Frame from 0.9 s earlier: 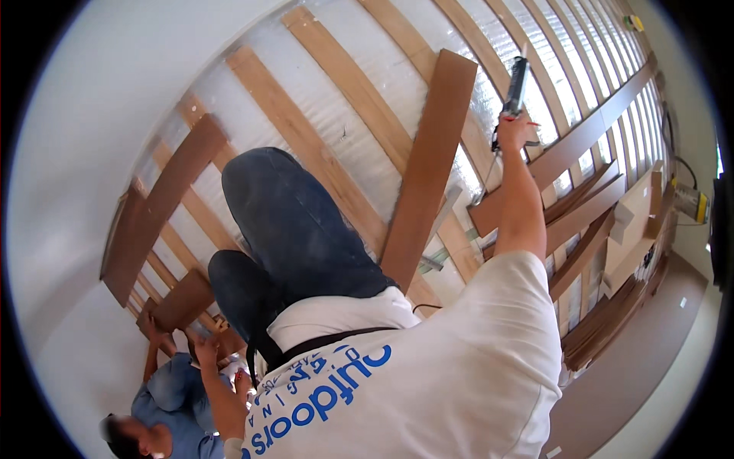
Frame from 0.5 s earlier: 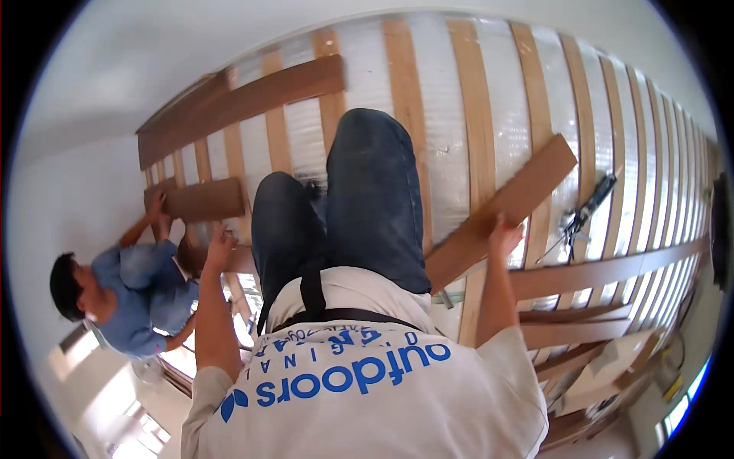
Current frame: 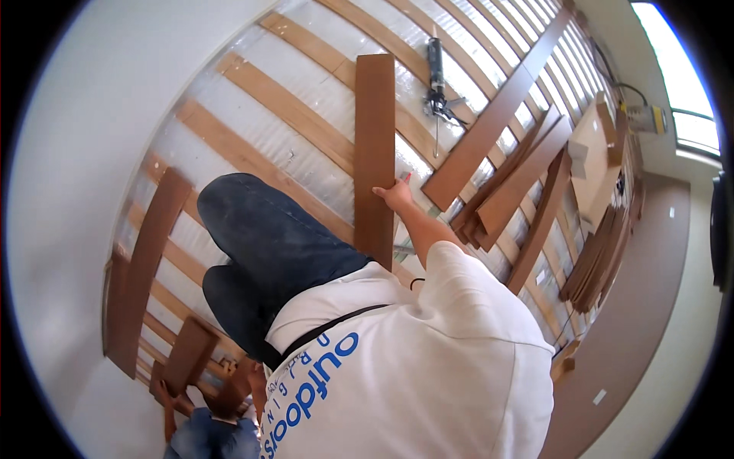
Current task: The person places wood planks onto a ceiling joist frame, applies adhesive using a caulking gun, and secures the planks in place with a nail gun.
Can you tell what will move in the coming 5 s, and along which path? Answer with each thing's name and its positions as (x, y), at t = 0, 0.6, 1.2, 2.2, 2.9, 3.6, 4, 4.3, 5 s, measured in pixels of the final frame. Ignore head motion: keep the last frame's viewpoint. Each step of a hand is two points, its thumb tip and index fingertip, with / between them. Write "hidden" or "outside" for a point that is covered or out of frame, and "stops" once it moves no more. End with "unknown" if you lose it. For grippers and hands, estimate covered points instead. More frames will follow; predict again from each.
shorter brown wood plank: (374, 161) (395, 167) (441, 143) (326, 69) stops
long brown wood plank: (505, 103) (505, 103) (505, 103) (505, 103) (505, 105) (316, 33) (232, 109) (221, 109) (215, 138)
left hand: (254, 365)/(250, 359) (216, 312)/(212, 302) (220, 317)/(219, 308) (201, 211)/(200, 201) (207, 208)/(204, 202) (213, 97)/(223, 83) (178, 235)/(182, 220) (175, 250)/(179, 238) (180, 241)/(185, 230)
right hand: (376, 188)/(391, 184) (408, 191)/(416, 191) (469, 167)/(479, 162) (461, 146)/(475, 152) (490, 154)/(478, 157) (354, 42)/(338, 41) (302, 53)/(300, 55) (314, 92)/(333, 61) (346, 63)/(357, 58)

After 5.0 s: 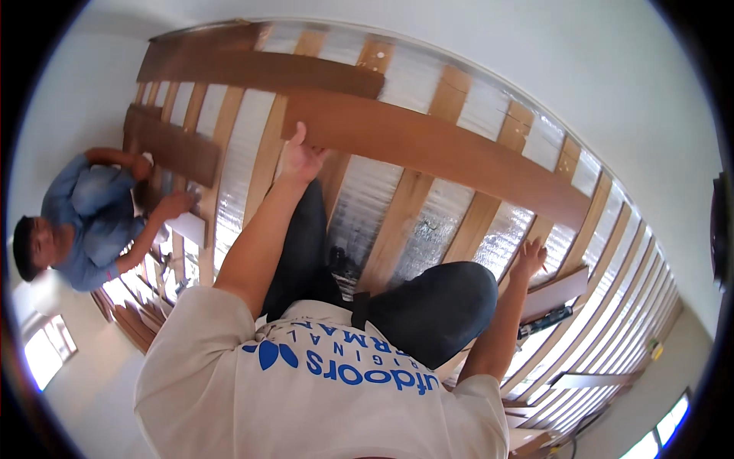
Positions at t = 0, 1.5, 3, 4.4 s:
long brown wood plank: (442, 147) (463, 129) stops
left hand: (301, 122)/(315, 118) (397, 117)/(402, 132) stops
right hand: (539, 241)/(544, 245) (512, 184)/(521, 137) (519, 185)/(523, 139) (518, 181)/(521, 136)

